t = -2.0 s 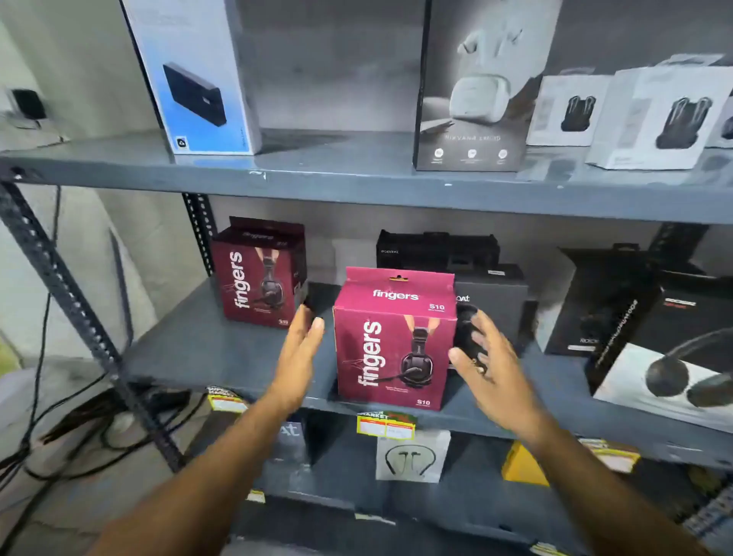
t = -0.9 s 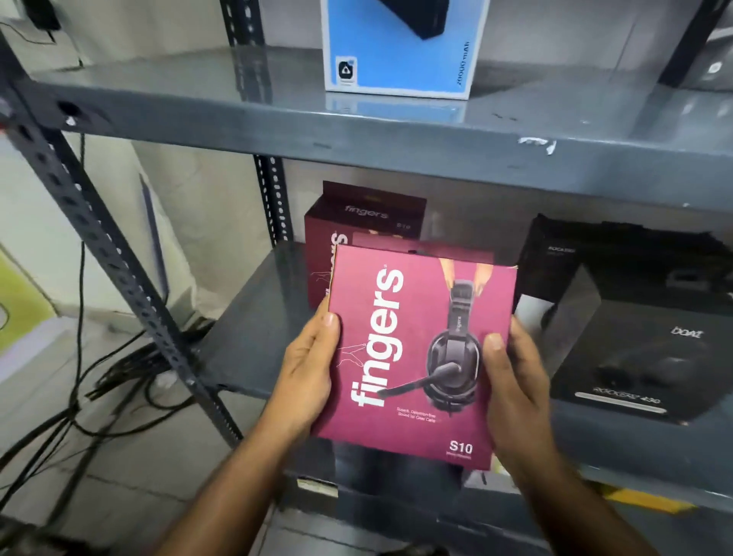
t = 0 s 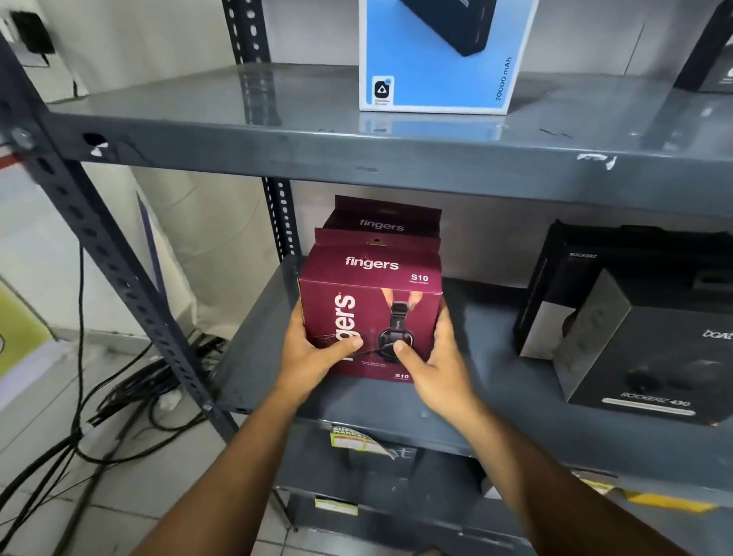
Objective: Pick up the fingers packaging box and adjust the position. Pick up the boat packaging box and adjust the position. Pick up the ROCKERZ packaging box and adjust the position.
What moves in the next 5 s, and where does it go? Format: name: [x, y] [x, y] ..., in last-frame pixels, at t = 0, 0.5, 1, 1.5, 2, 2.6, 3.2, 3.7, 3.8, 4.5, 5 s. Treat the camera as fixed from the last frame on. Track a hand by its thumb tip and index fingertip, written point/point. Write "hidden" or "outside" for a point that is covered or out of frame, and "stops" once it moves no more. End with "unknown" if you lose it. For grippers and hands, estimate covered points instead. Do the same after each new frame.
magenta fingers S10 headset box: [370, 312] [387, 299] stops
black boAt Rockerz 430 box: [664, 355] [664, 355] [648, 349] [661, 361] [543, 378] [446, 348] [431, 354] stops
left hand: [360, 343]/[329, 298] [435, 340]/[376, 291] [595, 342]/[578, 319] [602, 362]/[596, 348] [498, 381]/[507, 409] [426, 425]/[396, 367] [543, 412]/[474, 355] outside outside outside [729, 371]/outside
right hand: [396, 345]/[428, 294] [506, 357]/[531, 304] outside outside [652, 371]/[629, 330] [519, 338]/[506, 316] [584, 338]/[572, 302] outside outside outside outside

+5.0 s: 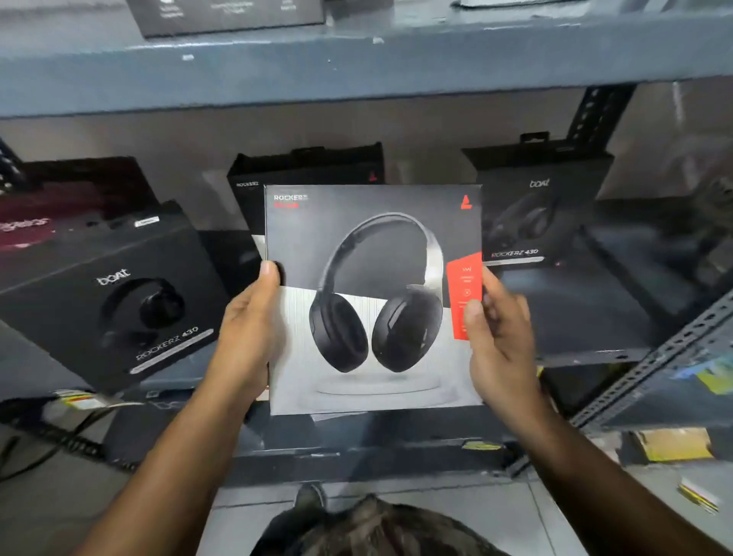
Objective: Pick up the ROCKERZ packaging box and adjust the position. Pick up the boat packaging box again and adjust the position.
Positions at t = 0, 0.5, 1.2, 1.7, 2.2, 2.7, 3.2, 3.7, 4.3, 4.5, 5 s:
black boAt Rockerz 430 box: [120, 304] [120, 304] [120, 304] [120, 304] [120, 304] [120, 304] [78, 332] [336, 344] [546, 260] [549, 256] [550, 243]
black, white and red ROCKERZ 551 ANC box: [374, 298] [304, 265] [311, 253] [316, 250] [313, 249] [308, 243] stops
left hand: [274, 264]/[314, 302] [270, 311]/[257, 267] [293, 312]/[279, 288] [298, 310]/[278, 289] [294, 330]/[269, 294] [93, 365]/[60, 344] outside/[20, 358] [275, 380]/[282, 354] [487, 321]/[454, 267] [504, 317]/[442, 258] [506, 291]/[481, 254]
right hand: [470, 304]/[473, 263] [375, 310]/[389, 258] [355, 291]/[368, 257] [357, 295]/[373, 261] [360, 297]/[391, 266] [190, 310]/[224, 270] [186, 320]/[188, 290] [458, 326]/[441, 296] [614, 262]/[597, 253] [637, 246]/[596, 237] [634, 213]/[580, 221]

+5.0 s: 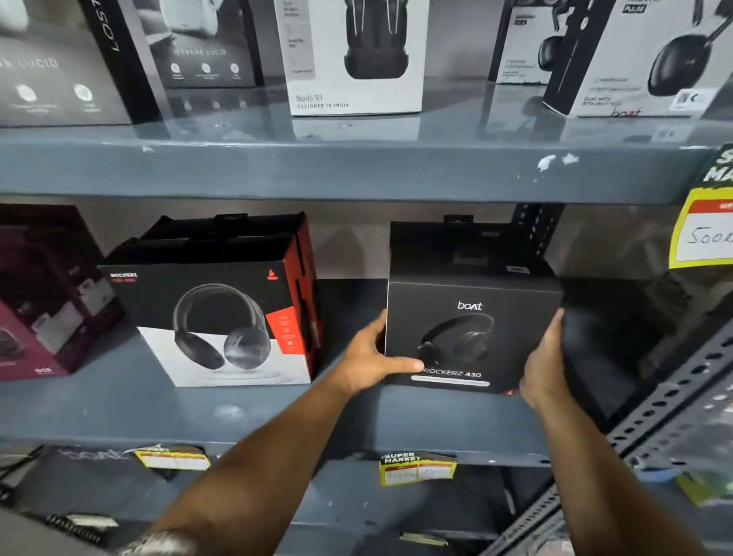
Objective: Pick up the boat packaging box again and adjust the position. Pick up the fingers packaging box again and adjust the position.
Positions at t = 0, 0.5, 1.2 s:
black boAt Rockerz 430 box: [470, 327] [454, 323] hidden
left hand: [422, 373]/[410, 328] [241, 411]/[229, 390] [58, 331]/[128, 328]
right hand: [559, 304]/[514, 304] [362, 381]/[358, 347] [259, 314]/[270, 322]

